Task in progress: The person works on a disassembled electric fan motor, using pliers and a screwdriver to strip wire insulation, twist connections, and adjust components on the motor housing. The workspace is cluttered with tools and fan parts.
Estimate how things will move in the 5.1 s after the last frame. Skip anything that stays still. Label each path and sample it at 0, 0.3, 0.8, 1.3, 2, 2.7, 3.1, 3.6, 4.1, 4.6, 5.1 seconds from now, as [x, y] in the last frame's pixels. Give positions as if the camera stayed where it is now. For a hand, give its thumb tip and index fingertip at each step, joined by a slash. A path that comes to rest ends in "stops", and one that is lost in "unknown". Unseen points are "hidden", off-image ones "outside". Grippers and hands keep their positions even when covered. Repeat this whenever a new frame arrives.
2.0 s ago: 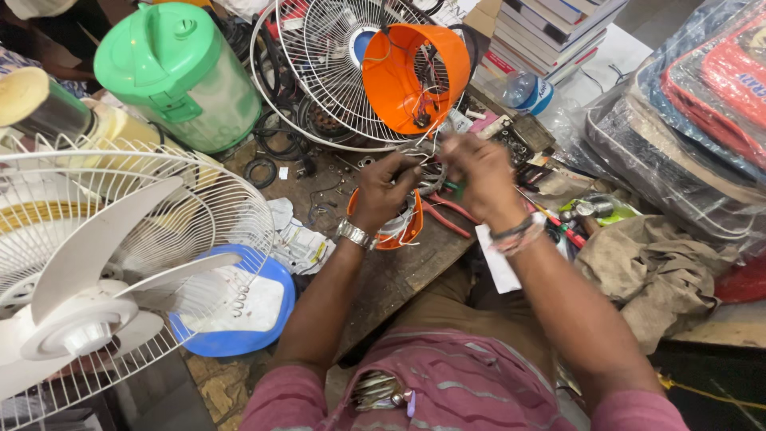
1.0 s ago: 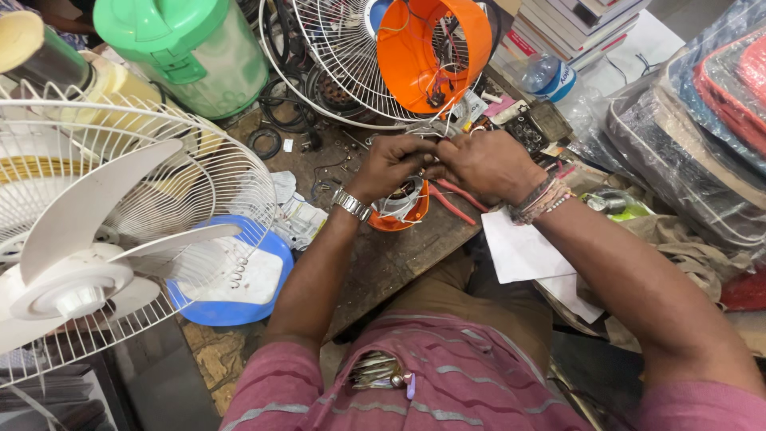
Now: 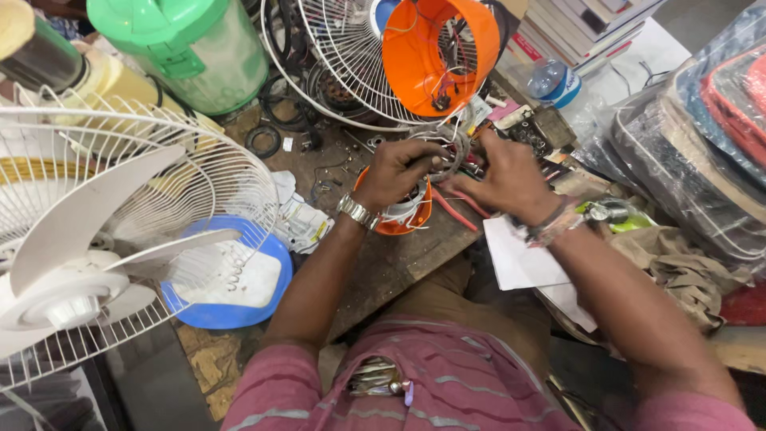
green-handled small knife: hidden [477, 214] hidden hidden [466, 187] hidden hidden hidden hidden hidden hidden
white motor lead wire: [443, 159] [443, 155] [438, 147] [436, 146] [439, 141] [440, 159] [441, 164] [444, 153] [435, 161] stops
left hand: [437, 160]/[446, 152] [441, 159]/[443, 147] [426, 144]/[433, 143] [428, 146]/[434, 151] [431, 150]/[432, 150] [432, 158]/[438, 151] [435, 161]/[442, 156] stops
right hand: [447, 186]/[484, 156] [457, 146]/[454, 175] [470, 143]/[452, 140] [450, 151]/[440, 140] [448, 146]/[441, 139] [440, 175]/[470, 147] [453, 179]/[462, 172] [452, 177]/[467, 148] [477, 179]/[495, 145] [483, 176]/[499, 154] [468, 172]/[476, 155]

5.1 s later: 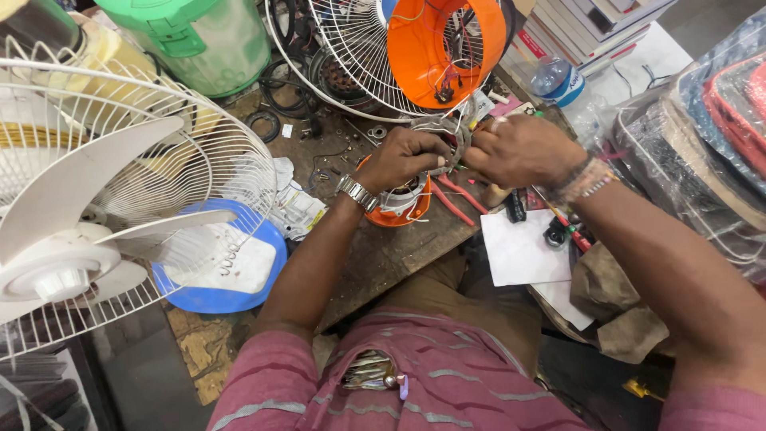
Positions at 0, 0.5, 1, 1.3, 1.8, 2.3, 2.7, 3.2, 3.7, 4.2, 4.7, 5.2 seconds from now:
green-handled small knife: hidden hidden hidden [481, 185] [470, 175] [477, 178] [519, 153] [456, 233] [432, 237] stops
white motor lead wire: [448, 159] [449, 147] [435, 131] [435, 124] [430, 123] [433, 123] [428, 130] [414, 149] [414, 149] [370, 228] [372, 243] [372, 243]
left hand: [440, 160]/[448, 157] [448, 156]/[448, 152] [430, 129]/[439, 133] [427, 123]/[434, 131] [424, 126]/[426, 130] [421, 125]/[424, 132] [420, 134]/[424, 140] [379, 137]/[364, 109] [403, 286]/[397, 248] [332, 229]/[322, 211] [311, 192]/[308, 188] [382, 276]/[388, 269]
right hand: [476, 169]/[485, 153] [460, 142]/[466, 172] [481, 137]/[479, 137] [461, 131]/[448, 122] [444, 126]/[440, 120] [462, 123]/[458, 112] [518, 92]/[516, 88] [454, 200]/[457, 184] [399, 228]/[367, 222] [367, 230]/[360, 213] [437, 247]/[418, 251] [396, 272]/[388, 251]

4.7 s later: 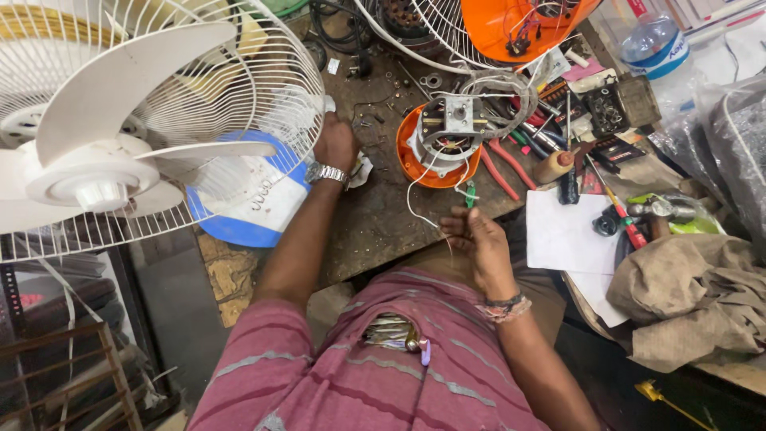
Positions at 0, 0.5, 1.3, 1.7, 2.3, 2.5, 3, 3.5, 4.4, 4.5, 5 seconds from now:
red-handled pliers: [494, 156] [494, 156] [494, 156] [501, 151] [511, 192] [525, 202] [491, 214] [506, 212] [502, 233] [493, 234] [508, 229]
short blue wire piece: hidden hidden [473, 210] [461, 192] [465, 197] [480, 186] [485, 178] [488, 183] [494, 182] [485, 193] [496, 194]
left hand: [351, 136]/[347, 131] [415, 231]/[421, 225] [460, 212]/[467, 205] [462, 193]/[467, 192] [457, 198]/[460, 196] [467, 193]/[468, 187] [481, 183]/[476, 178] [484, 186]/[480, 178] [481, 189]/[478, 184] [484, 193]/[481, 186] [486, 200]/[482, 194]
right hand: [477, 210]/[455, 211] [429, 229]/[425, 206] [481, 220]/[475, 220] [495, 184]/[508, 165] [520, 194]/[508, 203] [518, 230]/[505, 219] [479, 244]/[473, 236] [489, 243]/[495, 239] [486, 257]/[495, 228] [472, 255]/[476, 237] [494, 239]/[490, 237]

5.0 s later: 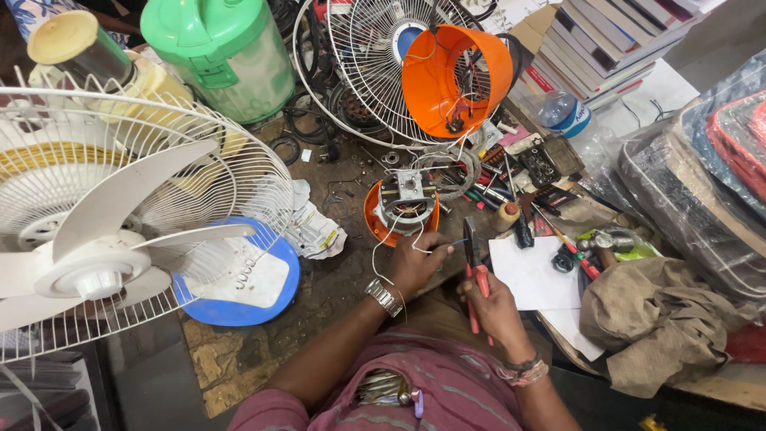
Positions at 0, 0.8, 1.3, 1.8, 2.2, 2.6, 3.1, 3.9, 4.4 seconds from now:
red-handled pliers: [475, 272] [474, 245] [474, 244] [469, 249] [483, 239] [495, 241] [492, 242] [492, 244] [485, 243]
short blue wire piece: [458, 242] [456, 220] [451, 222] [455, 225] [456, 225] [466, 219] [463, 214] [466, 222] [455, 223]
left hand: [450, 248]/[447, 244] [448, 227]/[447, 225] [447, 227]/[446, 223] [454, 229]/[453, 222] [454, 227]/[449, 232] [457, 220]/[462, 219] [456, 215]/[461, 219] [461, 224]/[466, 226] [453, 230]/[453, 237]
right hand: [467, 284]/[463, 283] [469, 265]/[462, 255] [467, 272]/[471, 246] [461, 282]/[472, 248] [479, 268]/[486, 239] [493, 264]/[482, 265] [482, 272]/[490, 245] stops

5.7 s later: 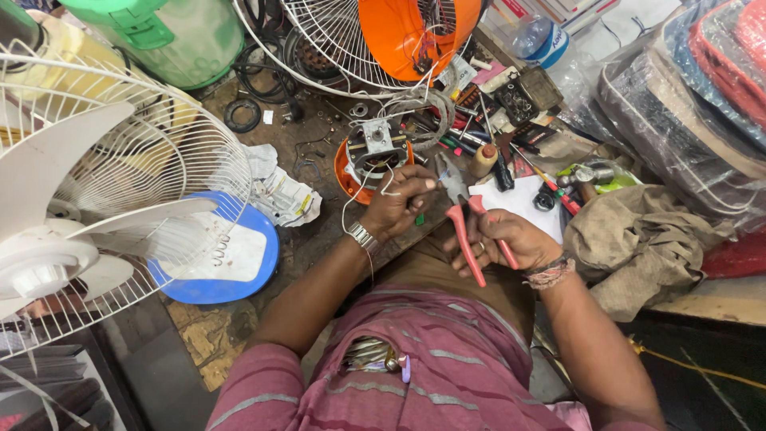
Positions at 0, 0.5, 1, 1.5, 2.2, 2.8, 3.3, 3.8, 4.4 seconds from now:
right hand: [489, 218]/[465, 235] [458, 233]/[461, 205] [466, 228]/[456, 229] [489, 227]/[462, 244] [461, 228]/[467, 204] [499, 222]/[479, 233] [462, 234]/[467, 210] [471, 225]/[473, 200] [477, 226]/[465, 230]

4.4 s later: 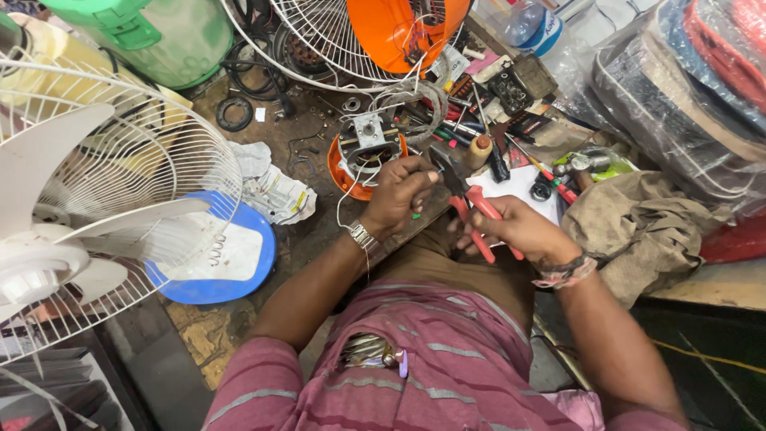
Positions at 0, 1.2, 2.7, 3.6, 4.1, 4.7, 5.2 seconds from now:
red-handled pliers: [467, 198] [434, 153] [442, 195] stops
green-handled small knife: [415, 215] [415, 215] [459, 183] [468, 185] [451, 185] stops
short blue wire piece: [439, 171] [403, 193] [423, 173] [430, 173] [429, 178] stops
left hand: [431, 175]/[435, 179] [400, 206]/[404, 198] [414, 176]/[419, 169] [420, 174]/[427, 168] [425, 181]/[431, 176] [430, 184]/[429, 180] [422, 182]/[429, 174]
right hand: [474, 219]/[461, 224] [436, 170]/[436, 157] [446, 185]/[440, 175] [457, 189]/[450, 171] [440, 186]/[445, 176] [441, 186]/[447, 174] [439, 190]/[440, 178]

